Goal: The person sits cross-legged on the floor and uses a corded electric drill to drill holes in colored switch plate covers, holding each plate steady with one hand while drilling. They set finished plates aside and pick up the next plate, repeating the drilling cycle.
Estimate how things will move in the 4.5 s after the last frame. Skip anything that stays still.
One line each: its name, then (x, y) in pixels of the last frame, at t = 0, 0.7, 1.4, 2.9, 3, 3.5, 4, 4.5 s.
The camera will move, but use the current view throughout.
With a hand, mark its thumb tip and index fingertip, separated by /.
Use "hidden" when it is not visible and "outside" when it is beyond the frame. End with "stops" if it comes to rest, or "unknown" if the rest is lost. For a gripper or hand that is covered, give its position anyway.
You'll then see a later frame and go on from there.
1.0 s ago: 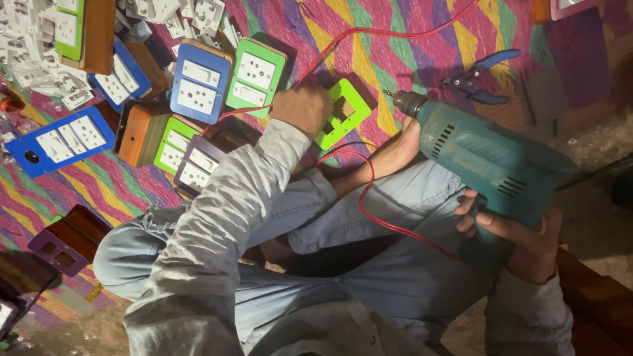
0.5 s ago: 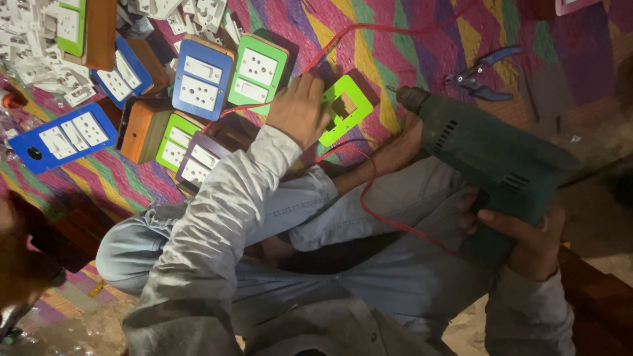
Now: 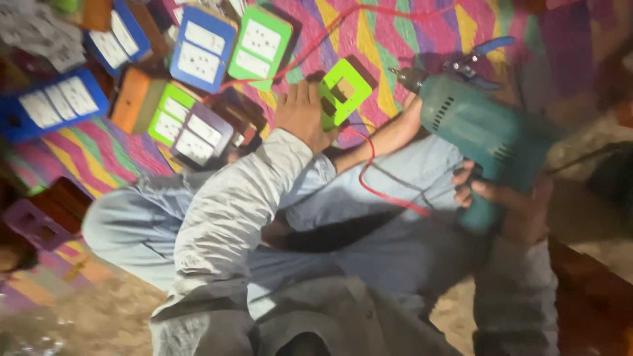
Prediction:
teal electric drill: (480, 133) (440, 153) (439, 151) (470, 193) (471, 191) (506, 178) (499, 180) (456, 197)
left hand: (340, 129)/(315, 86) (335, 125)/(311, 85) (327, 113)/(312, 84) (330, 117)/(316, 86) (330, 119)/(315, 86) (329, 128)/(310, 84) stops
right hand: (476, 187)/(476, 159) (449, 219)/(441, 206) (451, 216)/(460, 200) (450, 86)/(464, 83) (450, 87)/(465, 84) (461, 86)/(476, 82) (458, 82)/(475, 77) (446, 74)/(464, 73)

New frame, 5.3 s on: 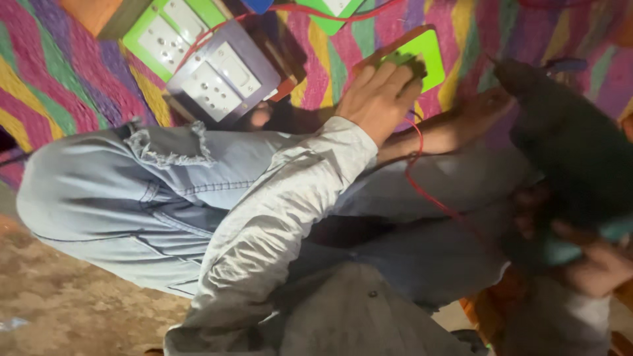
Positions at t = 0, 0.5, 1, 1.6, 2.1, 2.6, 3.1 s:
teal electric drill: (574, 148) (565, 149) (567, 145) (561, 140) stops
lime green switch plate with empty cutouts: (408, 67) (402, 66) (399, 64) (395, 61) (391, 60) stops
left hand: (405, 106)/(415, 78) (406, 105)/(414, 86) (406, 94)/(407, 79) (405, 93)/(404, 79) (401, 100)/(407, 85) (399, 100)/(401, 88) (397, 93)/(400, 80)
right hand: (557, 228)/(551, 195) (543, 203)/(551, 166) (537, 199)/(550, 165) (532, 190)/(534, 171) (531, 190)/(531, 168) (533, 190)/(535, 165) (534, 190)/(531, 169)

